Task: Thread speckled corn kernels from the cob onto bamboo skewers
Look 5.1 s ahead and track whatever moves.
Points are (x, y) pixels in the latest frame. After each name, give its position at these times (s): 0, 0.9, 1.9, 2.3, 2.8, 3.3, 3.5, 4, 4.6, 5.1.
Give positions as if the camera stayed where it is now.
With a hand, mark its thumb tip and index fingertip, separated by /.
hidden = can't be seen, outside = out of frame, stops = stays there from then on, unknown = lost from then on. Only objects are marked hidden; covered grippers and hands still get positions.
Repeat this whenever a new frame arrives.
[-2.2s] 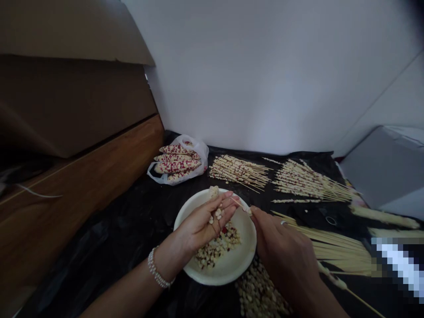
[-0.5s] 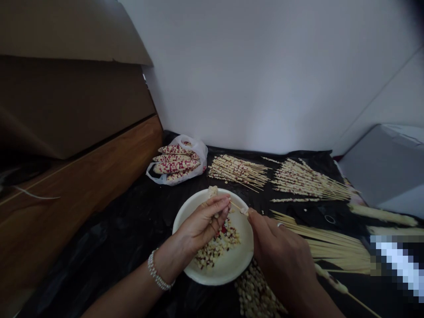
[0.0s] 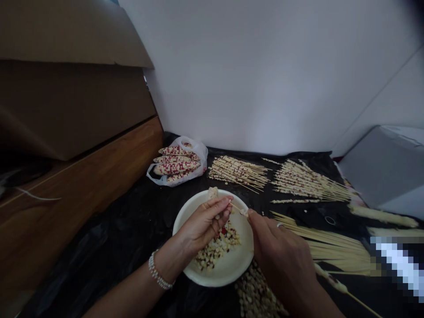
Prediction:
handful of corn kernels: (217, 217) (216, 218) (220, 223) (224, 225) (219, 220) stops
left hand: (228, 202)/(230, 199) (225, 201)/(226, 196) (230, 205)/(232, 204) (233, 208)/(236, 206) (231, 211)/(232, 200) (228, 204)/(228, 196) (228, 204)/(230, 197) (228, 203)/(228, 196) (231, 205)/(231, 200) (232, 202)/(234, 199)
right hand: (259, 229)/(250, 215) (259, 229)/(250, 214) (259, 229)/(250, 216) (256, 225)/(250, 207) (256, 224)/(252, 206) (257, 226)/(249, 211) stops

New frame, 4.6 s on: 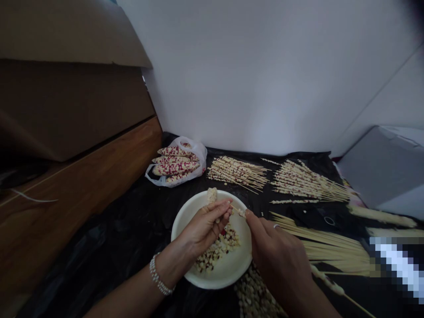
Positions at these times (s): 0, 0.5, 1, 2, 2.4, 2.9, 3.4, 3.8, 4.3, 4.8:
left hand: (230, 206)/(230, 201) (231, 204)/(233, 200) (228, 204)/(229, 201) (232, 213)/(233, 208) (230, 207)/(231, 206) (230, 221)/(231, 205) (228, 208)/(227, 199) stops

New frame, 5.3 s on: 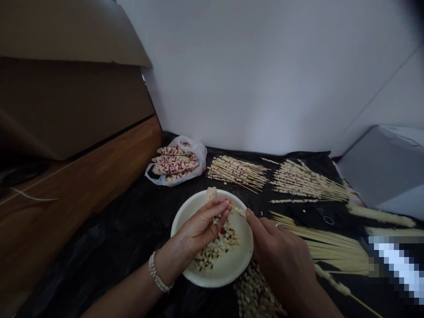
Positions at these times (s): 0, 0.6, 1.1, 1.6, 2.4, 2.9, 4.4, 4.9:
handful of corn kernels: (216, 219) (217, 220) (221, 227) (194, 198) (192, 200) (202, 204) (218, 212) (215, 210)
left hand: (226, 206)/(224, 200) (226, 205)/(226, 201) (232, 210)/(232, 208) (199, 182)/(199, 178) (196, 183)/(198, 177) (207, 186)/(209, 182) (222, 202)/(226, 198) (219, 198)/(220, 192)
right hand: (260, 232)/(247, 213) (258, 229)/(248, 213) (256, 229)/(245, 217) (252, 228)/(252, 208) (251, 231)/(249, 235) (253, 221)/(256, 226) (258, 229)/(242, 211) (257, 229)/(241, 212)

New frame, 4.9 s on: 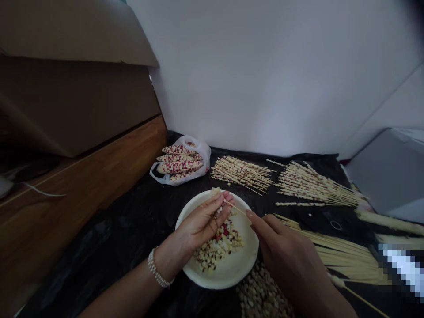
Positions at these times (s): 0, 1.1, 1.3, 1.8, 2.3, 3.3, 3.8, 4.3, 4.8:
handful of corn kernels: (219, 210) (220, 214) (220, 214) (220, 214) (220, 214) (221, 218) (224, 227) (223, 210) (223, 215)
left hand: (224, 199)/(225, 192) (226, 202)/(228, 196) (227, 202)/(227, 195) (227, 204)/(226, 195) (225, 200)/(227, 194) (229, 204)/(232, 203) (232, 211)/(236, 212) (230, 200)/(234, 198) (232, 205)/(235, 200)

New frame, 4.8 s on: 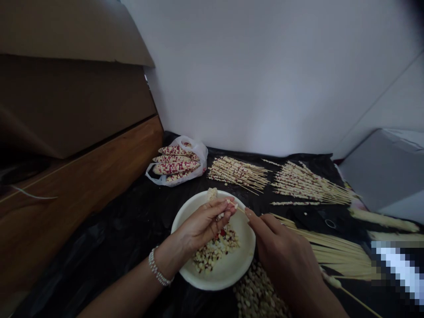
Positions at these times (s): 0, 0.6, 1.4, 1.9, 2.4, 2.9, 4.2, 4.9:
left hand: (229, 205)/(232, 200) (227, 201)/(230, 197) (227, 205)/(227, 201) (232, 209)/(230, 207) (226, 215)/(230, 200) (223, 201)/(225, 197) stops

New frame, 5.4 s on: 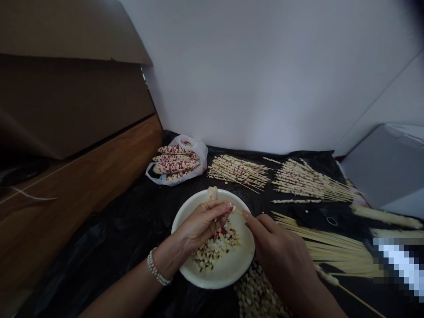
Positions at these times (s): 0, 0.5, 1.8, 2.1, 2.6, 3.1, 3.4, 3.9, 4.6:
bamboo skewer with threaded kernels: (240, 212) (242, 209) (237, 223) (237, 224) (237, 225) (237, 226) (239, 214) stops
handful of corn kernels: (215, 216) (217, 215) (223, 220) (224, 221) (224, 223) (225, 224) (218, 215) (215, 219) (215, 218)
left hand: (231, 207)/(231, 205) (223, 207)/(229, 202) (219, 196)/(238, 208) (220, 197)/(239, 210) (222, 199)/(239, 213) (224, 201)/(240, 211) (218, 194)/(231, 199) (224, 202)/(226, 199) (224, 202)/(225, 201)
right hand: (258, 232)/(243, 215) (258, 227)/(245, 210) (258, 241)/(241, 228) (258, 243)/(241, 228) (261, 244)/(243, 234) (260, 243)/(241, 229) (258, 234)/(243, 221) (260, 233)/(244, 216) (258, 233)/(243, 214)

